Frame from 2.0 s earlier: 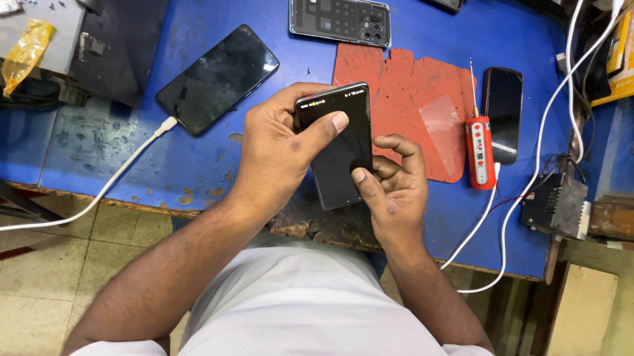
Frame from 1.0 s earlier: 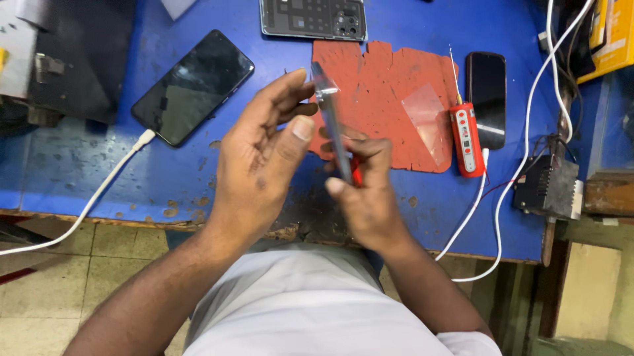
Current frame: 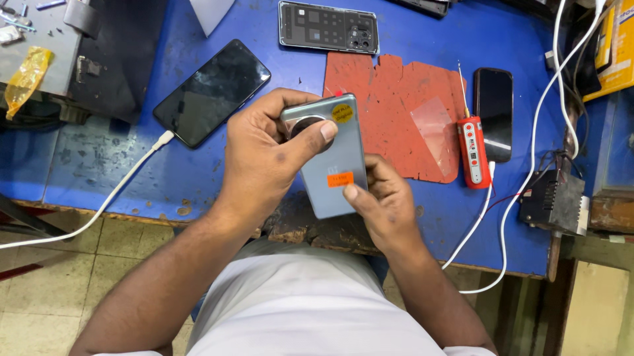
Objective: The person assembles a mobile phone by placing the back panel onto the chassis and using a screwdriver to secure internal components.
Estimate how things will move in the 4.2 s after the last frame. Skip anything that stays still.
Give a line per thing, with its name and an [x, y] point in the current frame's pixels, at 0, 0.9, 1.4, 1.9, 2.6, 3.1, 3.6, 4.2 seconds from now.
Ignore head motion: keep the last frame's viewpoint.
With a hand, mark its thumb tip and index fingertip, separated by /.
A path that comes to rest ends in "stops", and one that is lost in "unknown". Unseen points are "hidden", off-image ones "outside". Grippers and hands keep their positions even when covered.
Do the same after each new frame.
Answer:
black smartphone body: [330, 156] [335, 128] [331, 146] [321, 148] [327, 148] [330, 152] [330, 157] [324, 164]
light blue phone back panel with stickers: [330, 156] [335, 128] hidden hidden hidden hidden hidden hidden
left hand: [330, 126]/[326, 106] [322, 117]/[302, 79] [327, 140]/[328, 114] [315, 126]/[323, 111] [291, 109]/[321, 118] [325, 138]/[330, 121] [328, 137]/[323, 113] [328, 128]/[306, 119]
right hand: [343, 184]/[343, 159] [357, 164]/[362, 144] [354, 175]/[355, 149] [336, 197]/[339, 151] [342, 200]/[344, 151] [351, 185]/[359, 144] [345, 206]/[346, 137] [334, 212]/[342, 149]

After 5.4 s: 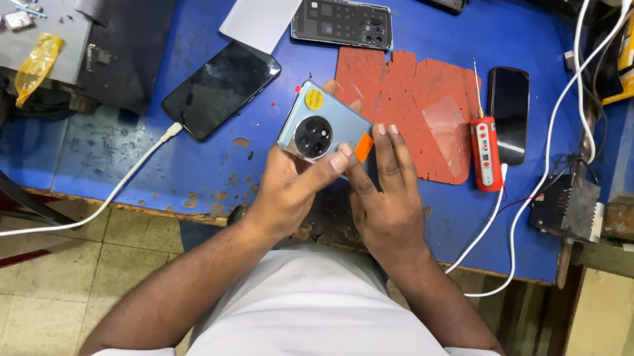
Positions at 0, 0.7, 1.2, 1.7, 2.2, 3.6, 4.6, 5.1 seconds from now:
black smartphone body: [334, 135] [329, 158] stops
light blue phone back panel with stickers: [334, 135] [329, 158] [330, 163] stops
left hand: [344, 159]/[329, 90] [319, 159]/[336, 116] [294, 150]/[326, 122] [298, 143]/[327, 121] [303, 137]/[320, 124] [301, 155]/[291, 131] [298, 159]/[288, 135] [298, 161]/[288, 136]
right hand: [359, 178]/[345, 146] [341, 190]/[349, 175] [348, 192]/[353, 180] [346, 191]/[352, 177] [352, 195]/[352, 171] [380, 178]/[395, 144] [422, 158]/[416, 159] [450, 151]/[442, 156]

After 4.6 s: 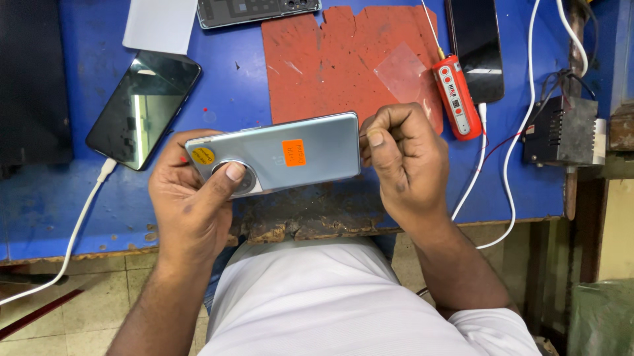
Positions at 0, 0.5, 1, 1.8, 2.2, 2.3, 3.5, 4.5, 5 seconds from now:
black smartphone body: [274, 155] [275, 159] [270, 154] [270, 157] [288, 162] [292, 163] [313, 168] stops
light blue phone back panel with stickers: [274, 156] [275, 160] [270, 155] [270, 158] [288, 163] [292, 165] [312, 179] stops
left hand: [234, 167]/[219, 141] [234, 169]/[219, 143] [231, 167]/[212, 142] [231, 171]/[212, 144] [250, 173]/[235, 148] [253, 175]/[239, 150] [252, 195]/[255, 171] [255, 201]/[260, 176] [241, 190]/[258, 163]
right hand: [376, 131]/[373, 131] [407, 116]/[402, 121] [382, 129]/[374, 115] [448, 107]/[438, 121] [404, 111]/[410, 90] [395, 126]/[395, 100] [355, 172]/[361, 150] [358, 179]/[360, 156] [359, 170]/[364, 147]

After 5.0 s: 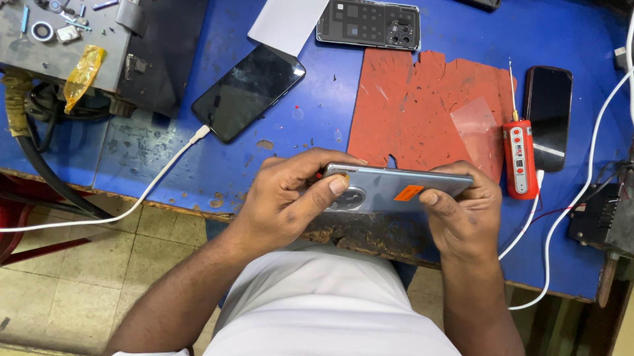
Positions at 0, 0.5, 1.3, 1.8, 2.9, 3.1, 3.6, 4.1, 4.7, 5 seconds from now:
black smartphone body: [394, 186] [388, 186] [365, 174] [370, 155] [363, 156] [361, 158] [359, 156] [360, 152] [341, 158] [336, 166]
light blue phone back panel with stickers: [392, 192] [388, 190] [365, 174] hidden hidden hidden hidden hidden [341, 158] [336, 165]
left hand: [342, 180]/[356, 163] [337, 170]/[351, 164] [321, 143]/[332, 150] [356, 151]/[360, 107] [354, 137]/[356, 111] [353, 136]/[357, 112] [352, 139]/[355, 111] [350, 139]/[351, 106] [351, 166]/[341, 111] [344, 166]/[346, 119]
right hand: [427, 195]/[434, 178] [422, 195]/[430, 176] [373, 185]/[369, 175] [385, 185]/[389, 157] [381, 185]/[409, 147] [380, 184]/[409, 146] [374, 190]/[384, 153] [374, 191]/[379, 163] [365, 193]/[363, 171] [346, 211]/[356, 176]

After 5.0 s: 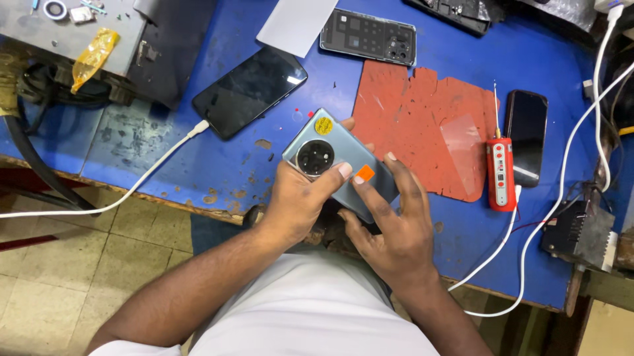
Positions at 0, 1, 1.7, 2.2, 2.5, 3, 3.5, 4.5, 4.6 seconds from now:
black smartphone body: [343, 165] [402, 151] [422, 148] stops
light blue phone back panel with stickers: [343, 165] [402, 151] [422, 149] stops
red electric rotary tool with thin metal shaft: [500, 173] [500, 173] [500, 173] [503, 168] [502, 176] [460, 182] [417, 164] [428, 125] [428, 125]
small metal bracket: hidden hidden hidden hidden [464, 94] [416, 95] [428, 70] [479, 105] [477, 105]
left hand: [348, 167]/[349, 122] [284, 132]/[287, 106] [377, 62]/[389, 40] [384, 81]/[396, 69] [400, 105]/[409, 90] [420, 128]/[427, 113] [428, 119]/[440, 133] [426, 132]/[426, 141] [426, 133]/[426, 142]
right hand: [345, 211]/[358, 177] [399, 195]/[405, 162] [450, 176]/[466, 155] [492, 177]/[520, 153] [499, 184]/[517, 163] [477, 190]/[472, 162] [412, 184]/[436, 159] [493, 101]/[521, 66] [491, 100]/[521, 70]

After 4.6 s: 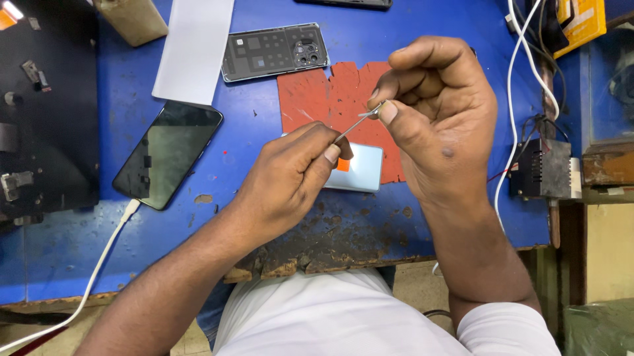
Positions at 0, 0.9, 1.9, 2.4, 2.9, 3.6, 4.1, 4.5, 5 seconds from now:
light blue phone back panel with stickers: [342, 166] [342, 166] [342, 166] [342, 166] [342, 166] [342, 166] [331, 163] [329, 167] [327, 169]
red electric rotary tool with thin metal shaft: [335, 142] [198, 140] [226, 89] stops
small metal bracket: [372, 112] [406, 102] [377, 125] [363, 124] [357, 134] [357, 129] [310, 95] stops
left hand: [338, 149]/[343, 155] [282, 112]/[285, 100] [358, 142]/[354, 123] [356, 134]/[350, 131] [351, 145]/[345, 137] [348, 137]/[346, 138] [299, 103]/[295, 105] stops
right hand: [383, 104]/[405, 60] [420, 94]/[443, 70] [379, 119]/[397, 95] [375, 122]/[386, 98] [366, 128]/[373, 106] [374, 116]/[379, 97] [357, 208]/[356, 138] [360, 203]/[357, 140] [362, 203]/[358, 133]

